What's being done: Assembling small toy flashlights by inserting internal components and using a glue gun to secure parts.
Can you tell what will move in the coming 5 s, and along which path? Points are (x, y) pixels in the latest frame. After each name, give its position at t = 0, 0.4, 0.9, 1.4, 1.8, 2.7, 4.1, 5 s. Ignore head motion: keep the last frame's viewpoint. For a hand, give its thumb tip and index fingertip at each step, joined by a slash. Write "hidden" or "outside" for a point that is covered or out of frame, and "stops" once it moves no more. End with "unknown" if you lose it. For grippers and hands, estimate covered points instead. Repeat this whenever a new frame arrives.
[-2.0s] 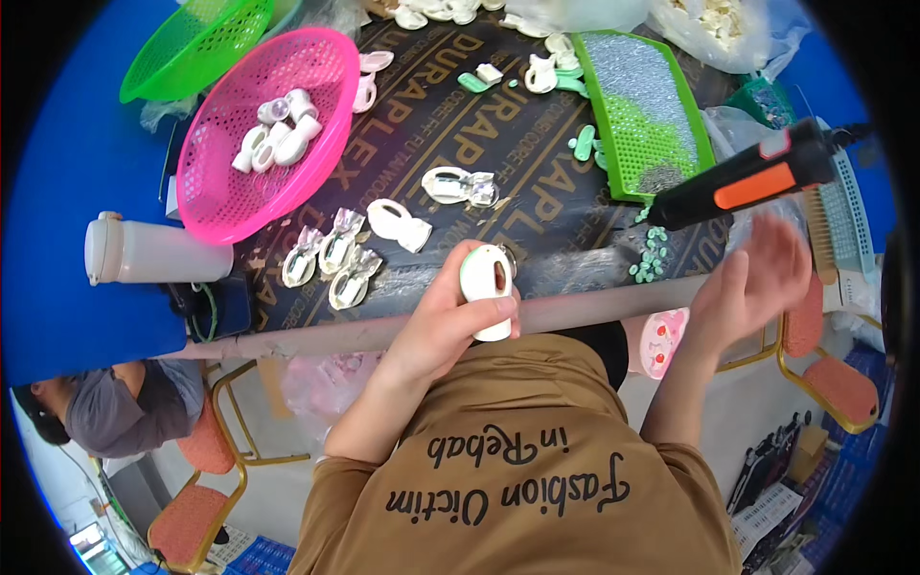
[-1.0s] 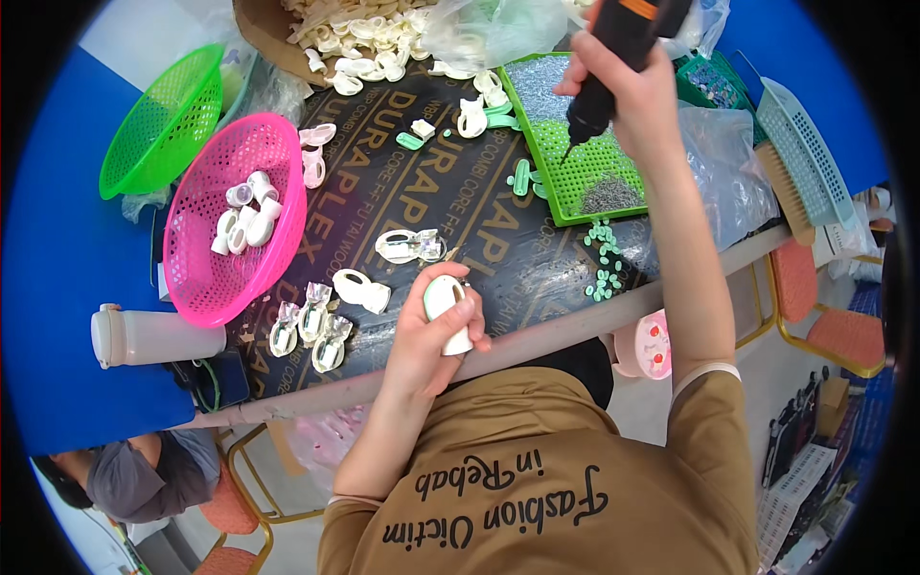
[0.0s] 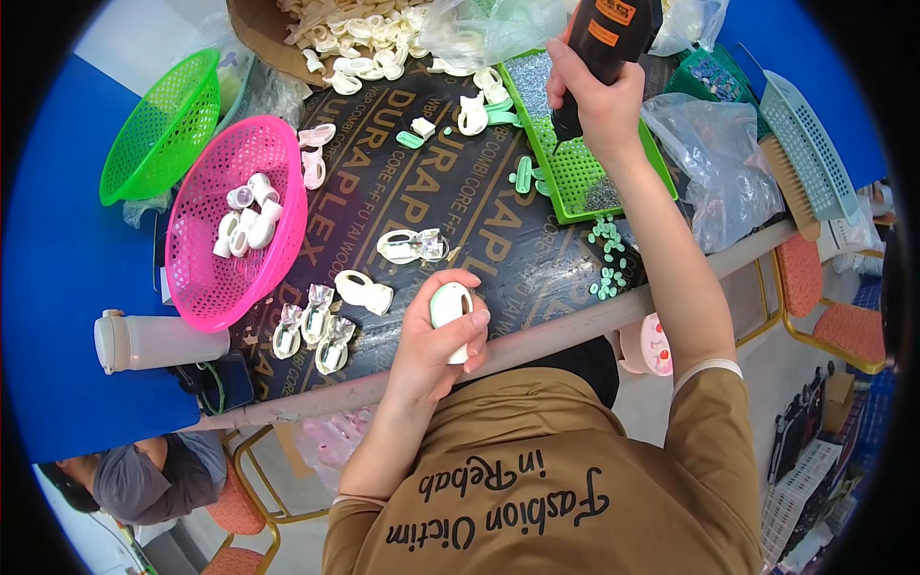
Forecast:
black and orange electric screwdriver: (601, 46) (631, 41) (533, 125) (465, 130) (437, 163) (486, 180) (682, 204) (682, 204)
white and green toy flashlight: (451, 319) (456, 312) (476, 303) (476, 305) (474, 306) (482, 308) (233, 274) (233, 274)
white flashlight body with reflector and batteries: (411, 246) (411, 246) (411, 246) (411, 246) (411, 246) (411, 246) (410, 247) (438, 324)
left hand: (483, 316)/(473, 281) (484, 310)/(472, 275) (489, 305)/(480, 272) (484, 306)/(480, 272) (480, 309)/(476, 275) (490, 315)/(484, 283) (385, 324)/(380, 297) (442, 350)/(415, 294)
right hand: (552, 50)/(555, 47) (585, 29)/(584, 26) (773, 140)/(435, 55) (669, 152)/(382, 126) (543, 197)/(365, 181) (629, 199)/(427, 187) (440, 265)/(418, 221) (473, 340)/(466, 270)

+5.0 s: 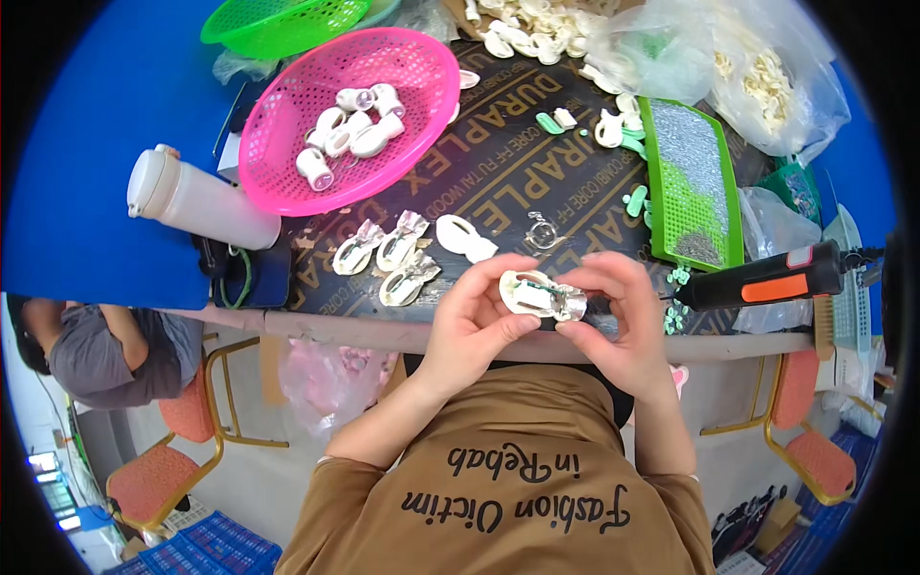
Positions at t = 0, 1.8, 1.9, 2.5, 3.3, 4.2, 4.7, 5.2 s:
white flashlight body with reflector and batteries: (542, 296) (508, 298) (509, 297) (538, 325) (554, 280) (571, 263) (576, 277) (577, 289)
white flashlight shell half: (466, 239) (609, 303) (610, 303) (613, 305) (615, 307) (615, 307) hidden hidden
left hand: (535, 321)/(529, 260) (481, 281)/(510, 232) (478, 269)/(521, 235) (512, 254)/(557, 268) (517, 283)/(532, 258) (534, 275)/(545, 240) (556, 313)/(554, 261) (552, 329)/(551, 269)
right hand: (563, 323)/(589, 258) (600, 313)/(606, 285) (600, 313)/(606, 286) (566, 333)/(559, 290) (697, 326)/(697, 319) (645, 316)/(648, 306) (600, 308)/(605, 295) (598, 325)/(608, 306)

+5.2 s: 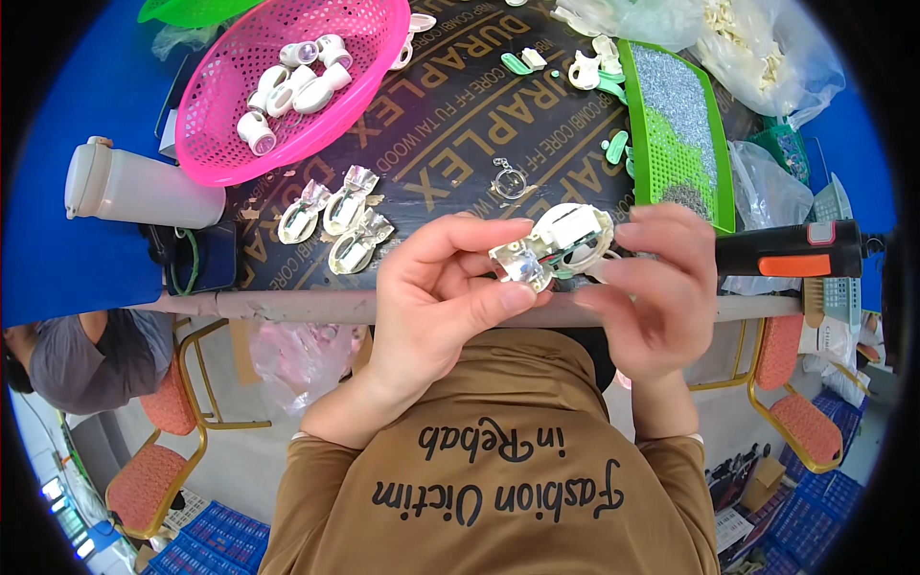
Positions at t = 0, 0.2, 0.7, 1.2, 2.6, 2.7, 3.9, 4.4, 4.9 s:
white flashlight body with reflector and batteries: (552, 246) (552, 258) (554, 265) (551, 262) (481, 209) (477, 208) (541, 257) (544, 259) (561, 253)
white flashlight shell half: hidden hidden hidden hidden (589, 259) (589, 259) (546, 244) (550, 245) (580, 235)
left hand: (522, 295)/(519, 222) (527, 313)/(528, 235) (536, 321)/(530, 247) (537, 317)/(534, 241) (436, 237)/(442, 188) (434, 237)/(442, 188) (491, 255)/(514, 212) (497, 246)/(520, 209) (506, 244)/(540, 209)
right hand: (579, 288)/(590, 266) (575, 291)/(583, 278) (571, 292)/(582, 283) (573, 285)/(584, 279) (605, 280)/(609, 260) (605, 281)/(608, 260) (565, 275)/(560, 225) (573, 264)/(560, 219) (589, 265)/(582, 213)

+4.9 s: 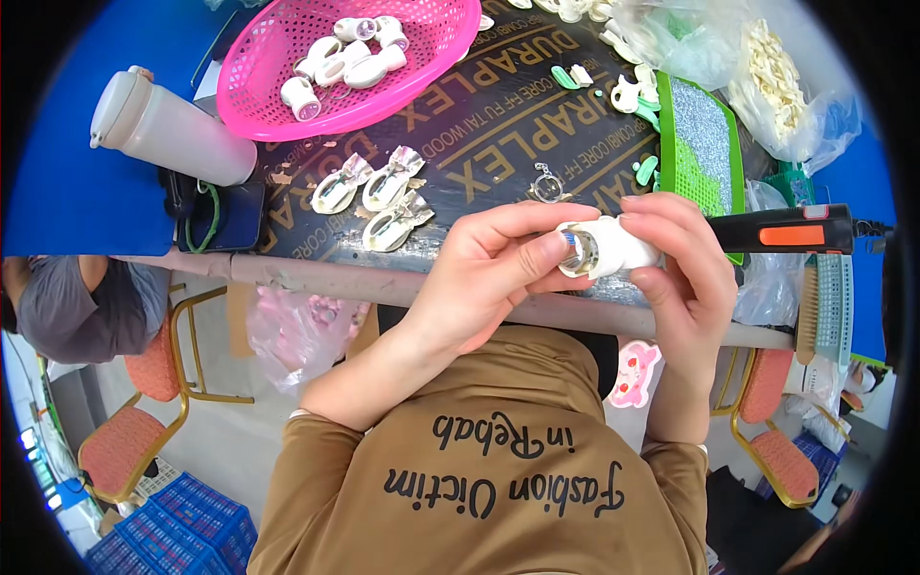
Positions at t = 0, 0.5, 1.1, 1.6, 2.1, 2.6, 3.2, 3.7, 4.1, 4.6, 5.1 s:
white flashlight body with reflector and batteries: (604, 254) (545, 227) (551, 228) (540, 226) (538, 226) (542, 233) (539, 227) (527, 222) (546, 221) (567, 247) (567, 246)
white flashlight shell half: (615, 243) (651, 175) hidden (726, 34) (610, 59) stops
white flashlight shell half: (462, 45) (462, 45) (462, 45) (462, 45) (462, 45) (545, 76) (689, 242) (604, 276) (643, 260) (588, 234) (587, 232)
left hand: (557, 239)/(588, 212) (501, 223)/(527, 201) (508, 219)/(533, 201) (499, 217)/(524, 199) (493, 219)/(518, 201) (495, 224)/(521, 205) (492, 220)/(518, 201) (465, 210)/(500, 189) (473, 206)/(517, 184) (513, 224)/(553, 202) (517, 217)/(548, 199)
right hand: (625, 269)/(627, 221) (697, 181)/(641, 145) unknown

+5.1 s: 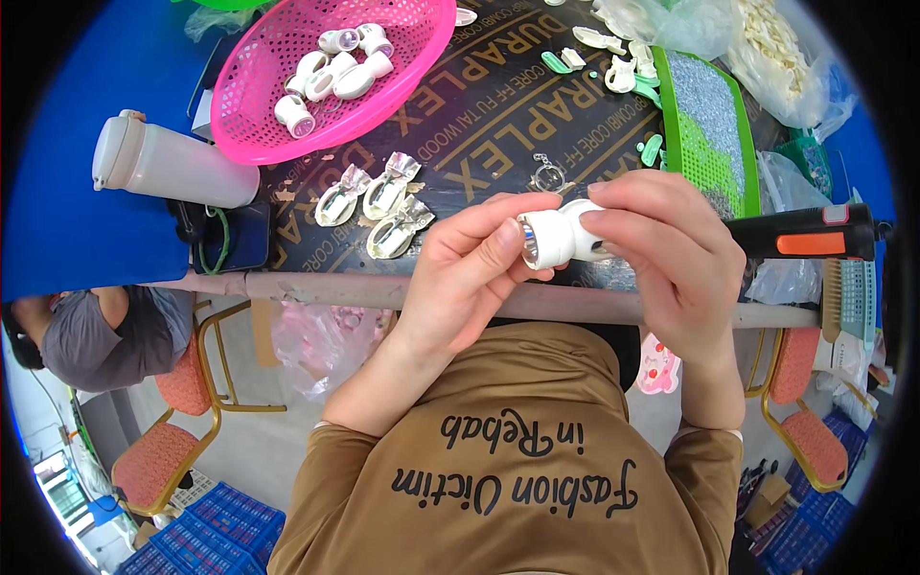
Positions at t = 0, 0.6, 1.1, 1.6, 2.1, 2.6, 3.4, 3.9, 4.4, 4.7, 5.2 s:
white flashlight body with reflector and batteries: (563, 241) (558, 238) (532, 236) (524, 235) (515, 232) (499, 233) (502, 241) (535, 269) (471, 229) (471, 214) (518, 214)
white flashlight shell half: (598, 39) (598, 39) (598, 39) outside hidden hidden hidden hidden hidden hidden hidden
white flashlight shell half: (571, 230) (561, 229) (535, 234) (526, 234) (517, 230) (504, 232) (512, 239) (544, 265) (478, 226) (474, 212) (520, 212)
metal key ring with chain: (548, 175) (548, 175) (548, 175) (548, 175) (548, 175) (548, 175) (548, 175) (548, 175) (544, 175) (550, 187) (604, 210)
left hand: (508, 216)/(543, 192) (513, 211)/(555, 197) (518, 226)/(539, 201) (519, 241)/(540, 200) (515, 237)/(535, 194) (486, 200)/(528, 201) (508, 227)/(540, 216) (519, 218)/(576, 246) (496, 229)/(498, 197) (505, 220)/(496, 183) (547, 217)/(540, 176)
right hand: (622, 239)/(604, 213) (600, 243)/(581, 223) (595, 96)/(590, 78) outside unknown

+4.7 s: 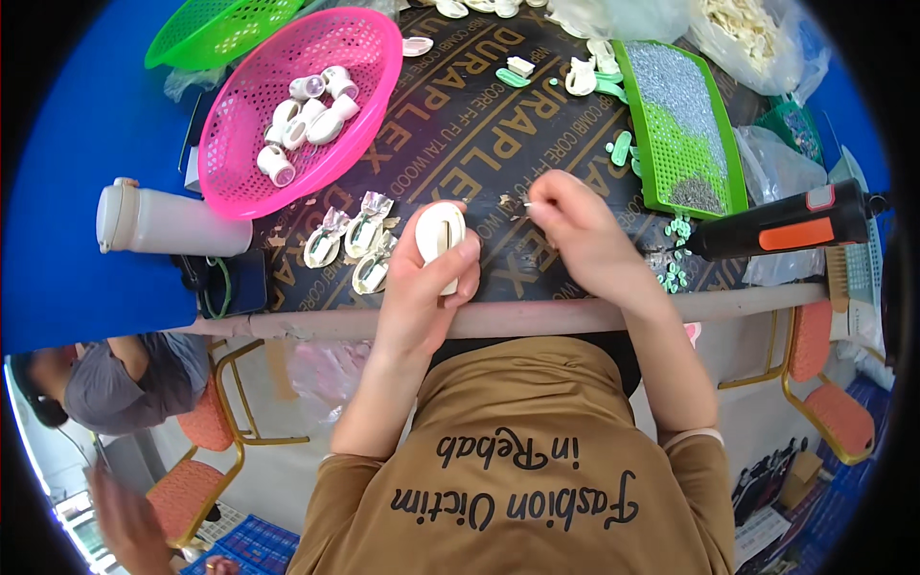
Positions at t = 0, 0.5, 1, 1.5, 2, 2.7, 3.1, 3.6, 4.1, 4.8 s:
white flashlight body with reflector and batteries: (441, 244) (486, 237) (496, 234) (507, 216) (502, 226) (509, 277) (512, 281) (516, 284) (522, 271) (571, 265)
white flashlight shell half: (441, 243) (486, 236) (496, 232) (507, 216) (502, 226) (509, 277) (512, 281) (516, 284) (522, 271) (571, 270)
metal key ring with chain: (517, 206) (561, 225) (580, 256) (553, 258) (548, 279) (568, 246) (566, 262) (563, 260) (564, 254) hidden
left hand: (474, 246)/(464, 210) (514, 238)/(505, 197) (539, 261)/(516, 208) (544, 253)/(527, 189) (541, 267)/(526, 200) (496, 258)/(539, 233) (514, 274)/(544, 237) (518, 274)/(543, 244) (540, 261)/(543, 235) (556, 282)/(559, 239)
right hand: (529, 210)/(535, 212) (605, 200)/(573, 222) (607, 243)/(598, 240) (558, 262)/(562, 246) (549, 281)/(556, 273) (583, 249)/(586, 248) (564, 283)/(581, 274) (561, 278)/(579, 273) (567, 265)/(576, 256) (582, 284)/(576, 240)

